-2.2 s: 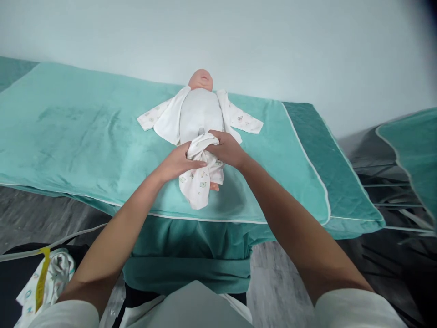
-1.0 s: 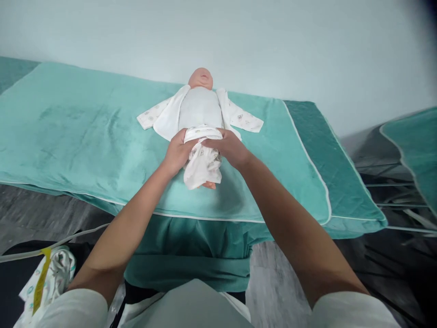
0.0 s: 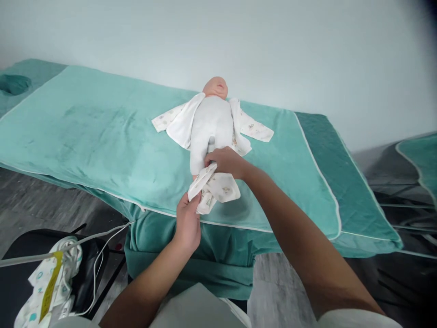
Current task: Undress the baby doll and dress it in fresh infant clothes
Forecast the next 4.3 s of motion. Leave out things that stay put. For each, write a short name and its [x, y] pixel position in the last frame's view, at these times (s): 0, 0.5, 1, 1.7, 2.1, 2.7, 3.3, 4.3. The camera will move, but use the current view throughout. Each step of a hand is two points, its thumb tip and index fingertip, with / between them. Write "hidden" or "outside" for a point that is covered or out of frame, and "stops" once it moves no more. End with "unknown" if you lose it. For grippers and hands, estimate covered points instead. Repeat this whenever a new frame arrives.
white patterned baby pants: [212, 188] [208, 183] [211, 176] [209, 181] [211, 182] [202, 169] [203, 166] [202, 164]
left hand: [201, 191]/[202, 187] [191, 181]/[190, 186] [197, 174]/[194, 176] [194, 181]/[192, 177] [201, 192]/[194, 183] [185, 149]/[188, 146] [192, 157]/[189, 168] [187, 141]/[185, 145]
right hand: [208, 172]/[209, 170] [205, 168]/[205, 167] [208, 168]/[208, 164] [212, 175]/[214, 173] [210, 183]/[213, 175] [208, 160]/[209, 162] [211, 149]/[210, 151] [205, 156]/[205, 154]

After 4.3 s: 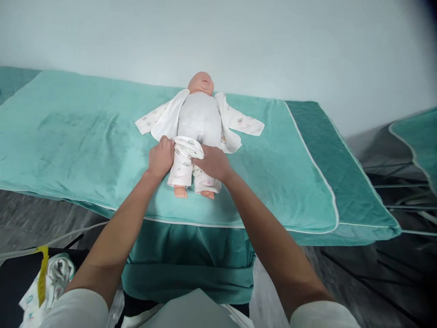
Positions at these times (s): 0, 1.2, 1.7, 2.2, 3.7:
white patterned baby pants: [190, 167] [197, 173] [199, 171] [203, 167] [201, 157]
left hand: [173, 143]/[172, 148] [180, 155]/[179, 156] [180, 155]/[179, 159] [184, 160]/[177, 161] [175, 126]/[172, 130]
right hand: [193, 159]/[193, 156] [212, 165]/[214, 163] [218, 149]/[216, 148] [215, 138]/[219, 143] [223, 132]/[218, 129]

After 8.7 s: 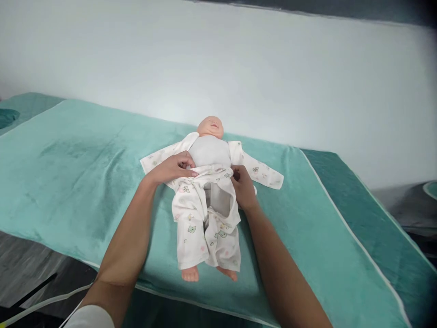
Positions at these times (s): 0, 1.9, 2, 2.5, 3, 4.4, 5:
white patterned baby pants: [207, 215] [210, 207] [211, 208] [210, 205] [209, 199] [207, 196] [211, 191]
baby doll: [208, 170] [211, 164] [212, 164] [210, 162] [210, 162] [207, 162] [210, 159]
left hand: [198, 173]/[193, 172] [190, 179]/[194, 164] [187, 164]/[191, 160] [192, 154]/[181, 155] [194, 145]/[191, 146] [192, 138]/[189, 141] [192, 134]/[189, 138]
right hand: [226, 175]/[230, 172] [232, 166]/[223, 171] [230, 167]/[227, 172] [228, 167]/[230, 167] [232, 166]/[231, 162] [219, 141]/[222, 144] [222, 138]/[226, 144]

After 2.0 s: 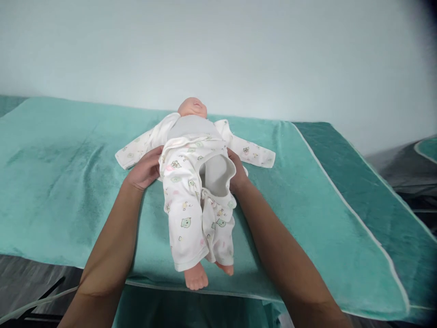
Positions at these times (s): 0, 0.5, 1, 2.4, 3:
white patterned baby pants: [199, 198] [199, 194] [197, 189] [196, 186] [201, 179]
left hand: [167, 155]/[173, 150] [171, 142]/[161, 145] [174, 132]/[172, 134] [173, 125]/[169, 129] [173, 121]/[170, 126]
right hand: [214, 152]/[213, 158] [215, 152]/[217, 151] [218, 150]/[218, 146] [202, 125]/[206, 127] [207, 121]/[211, 127]

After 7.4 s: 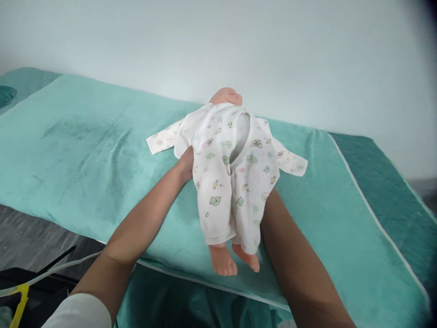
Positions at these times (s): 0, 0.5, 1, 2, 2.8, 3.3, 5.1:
white patterned baby pants: [232, 173] [228, 176] [225, 178] [207, 242] [227, 243] [223, 229] [227, 183]
baby doll: [229, 142] [226, 144] [224, 146] [220, 154] [220, 154] [220, 154] [227, 148]

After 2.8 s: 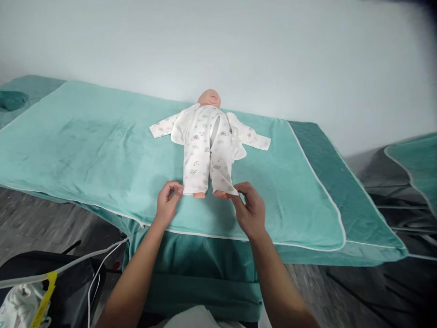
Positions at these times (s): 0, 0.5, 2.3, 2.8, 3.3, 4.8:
left hand: [182, 187]/[181, 189] [180, 182]/[186, 179] [199, 151]/[199, 142] [198, 147]/[196, 144] [187, 151]/[189, 155] [168, 133]/[164, 138]

